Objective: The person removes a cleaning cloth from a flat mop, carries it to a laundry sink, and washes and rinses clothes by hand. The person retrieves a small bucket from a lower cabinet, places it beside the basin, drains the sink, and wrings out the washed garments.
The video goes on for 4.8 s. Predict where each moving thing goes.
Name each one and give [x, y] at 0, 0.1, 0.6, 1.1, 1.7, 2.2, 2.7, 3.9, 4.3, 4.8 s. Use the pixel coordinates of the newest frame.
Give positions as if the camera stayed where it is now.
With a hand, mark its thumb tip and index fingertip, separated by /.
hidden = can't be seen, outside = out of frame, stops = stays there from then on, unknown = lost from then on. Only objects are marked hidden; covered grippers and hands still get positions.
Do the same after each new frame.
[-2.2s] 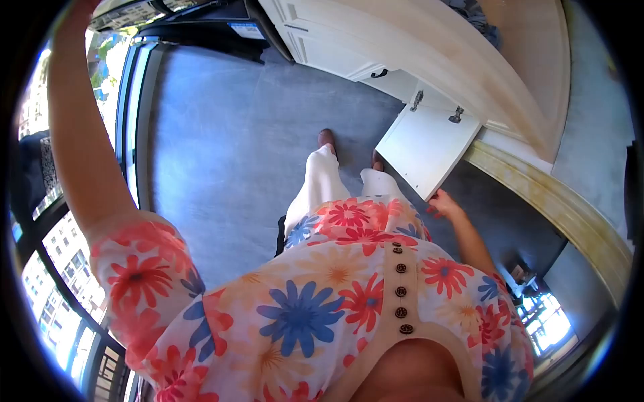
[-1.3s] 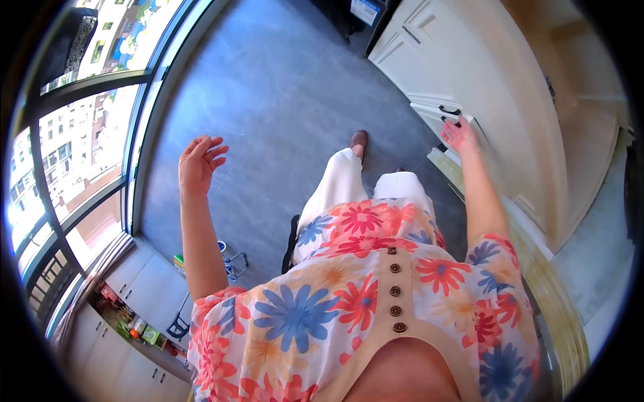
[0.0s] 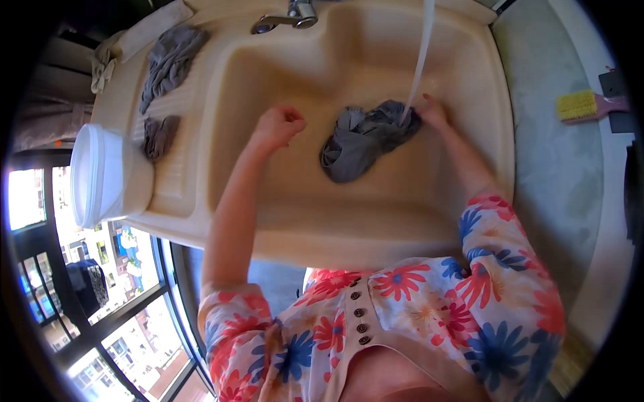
grey tank top: [364, 139] [359, 139] [352, 108] [362, 110] [337, 122] [370, 101] [350, 69] [328, 126] [361, 125] [333, 126]
left hand: [305, 124]/[299, 125] [321, 118]/[311, 124] [312, 85]/[310, 86] [278, 84]/[275, 81] [323, 106]/[326, 91] [288, 105]/[293, 98] [170, 42]/[177, 22] [320, 106]/[329, 118] [315, 111]/[316, 115] [320, 100]/[325, 103]
right hand: [407, 107]/[411, 97] [390, 117]/[398, 106] [393, 108]/[397, 110] [448, 102]/[453, 102] [363, 114]/[365, 113] [450, 60]/[435, 45] [551, 75]/[556, 70] [319, 129]/[325, 124] [410, 93]/[411, 95] [346, 104]/[349, 107]

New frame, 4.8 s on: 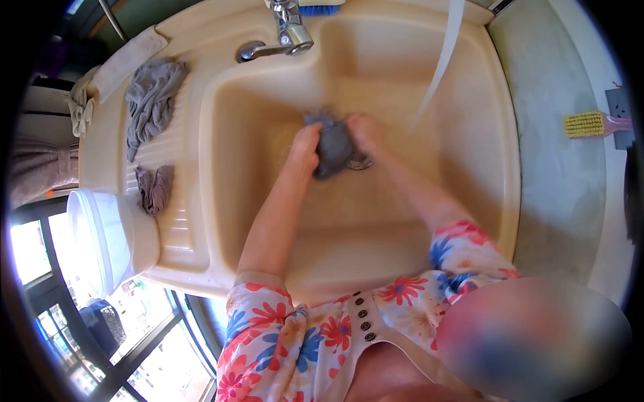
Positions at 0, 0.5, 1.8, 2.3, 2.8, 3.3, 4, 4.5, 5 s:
grey tank top: [332, 146] [314, 133] [311, 170] [337, 208] [338, 247] [329, 251] [334, 228] [330, 202] [326, 173]
left hand: [318, 126]/[324, 127] [308, 131]/[316, 140] [218, 113]/[227, 106] [146, 152]/[151, 124] [117, 199]/[138, 189] [108, 181]/[152, 165] [298, 142]/[284, 129] unknown
right hand: [345, 126]/[348, 128] [310, 154]/[315, 149] [433, 100]/[387, 93] [568, 74]/[476, 29] [565, 85]/[492, 57] [544, 111]/[475, 71] unknown

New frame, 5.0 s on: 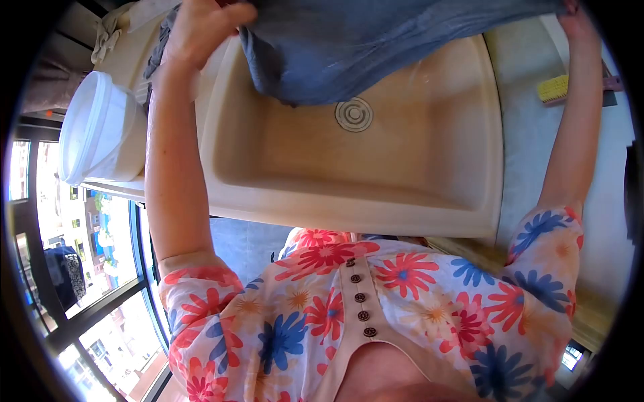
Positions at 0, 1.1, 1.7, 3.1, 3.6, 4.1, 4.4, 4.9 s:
grey tank top: [347, 42] [339, 137] [345, 124] [264, 90] [236, 118] [232, 100] [249, 104] [339, 106]
left hand: [260, 22]/[269, 7] [283, 106]/[281, 102] [318, 66]/[318, 61] [291, 68]/[288, 57] [232, 72]/[233, 70] [248, 70]/[258, 68] [256, 73]/[263, 66] [345, 63]/[360, 64]

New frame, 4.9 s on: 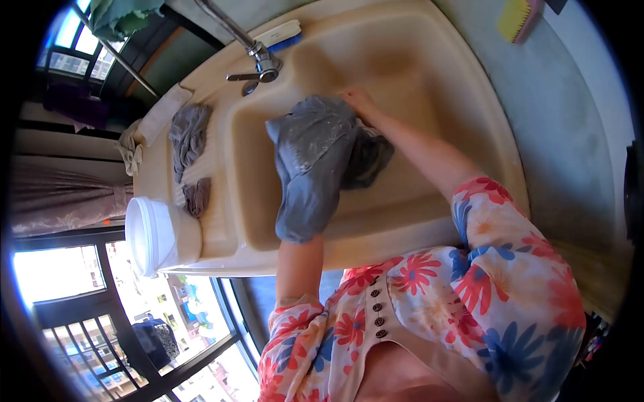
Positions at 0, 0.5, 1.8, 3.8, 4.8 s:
grey tank top: [320, 156] [309, 156] [336, 156] [350, 142] [307, 137]
left hand: [291, 132]/[303, 126] [272, 129]/[283, 124] [349, 129]/[353, 116] [300, 131]/[312, 123] [280, 121]/[285, 111]
right hand: [334, 103]/[332, 108] [340, 110]/[335, 119] [349, 107]/[340, 114] [299, 122]/[306, 125] [339, 157]/[337, 154]

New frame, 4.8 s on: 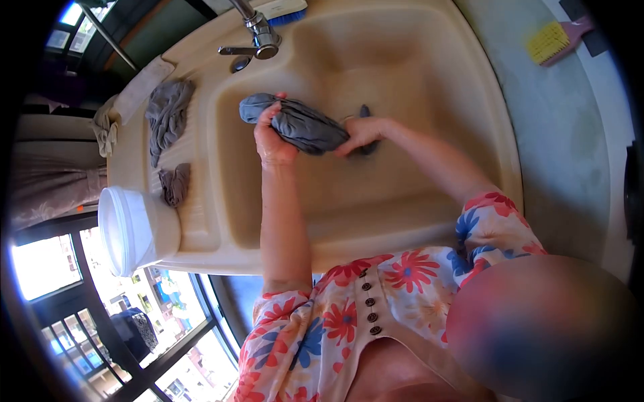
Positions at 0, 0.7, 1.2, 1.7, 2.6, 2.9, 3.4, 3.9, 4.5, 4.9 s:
grey tank top: [305, 126] [320, 137] [336, 123] [323, 122] [347, 121] [347, 114] [337, 142] [356, 128] [331, 123] [329, 124]
left hand: [278, 106]/[284, 95] [294, 115]/[304, 108] [304, 114]/[315, 108] [288, 98]/[305, 95] [305, 106]/[312, 101] [308, 113]/[311, 103] [301, 110]/[312, 104] [339, 131]/[332, 121] [290, 113]/[293, 106] [290, 117]/[302, 112]
right hand: [339, 150]/[334, 145] [296, 116]/[301, 117] [308, 112]/[312, 111] [339, 145]/[325, 124] [378, 136]/[372, 126] [375, 111]/[360, 104] [306, 103]/[311, 104] [332, 98]/[340, 103] [359, 116]/[351, 113] [290, 129]/[295, 128]

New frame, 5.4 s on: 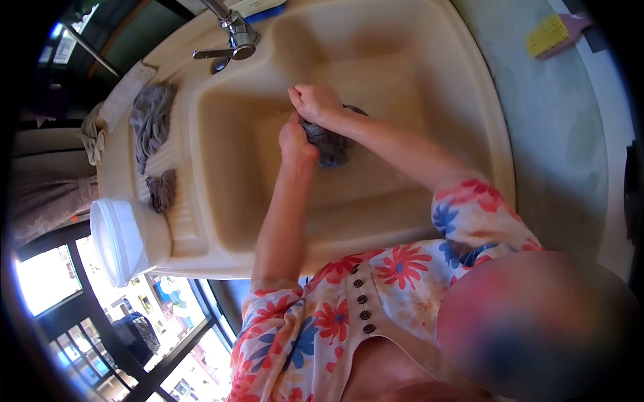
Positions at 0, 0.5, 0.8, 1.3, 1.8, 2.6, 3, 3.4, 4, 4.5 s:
grey tank top: [328, 141] [326, 116] [329, 111] [331, 130] [345, 106] [333, 127] [343, 104] [332, 109] [343, 103] [328, 116]
left hand: [291, 108]/[303, 103] [291, 97]/[285, 92] [289, 133]/[284, 133] [302, 104]/[315, 114] [300, 109]/[302, 110] [320, 103]/[326, 106] [300, 122]/[290, 113] [299, 108]/[308, 117] [299, 109]/[307, 118] [309, 104]/[318, 104]
right hand: [283, 109]/[293, 114] [358, 77]/[361, 79] [367, 87]/[373, 77] [325, 117]/[330, 108] [375, 73]/[381, 65] [323, 102]/[329, 100] [380, 77]/[385, 68] [351, 98]/[357, 85] [370, 71]/[379, 65] [317, 99]/[327, 94]

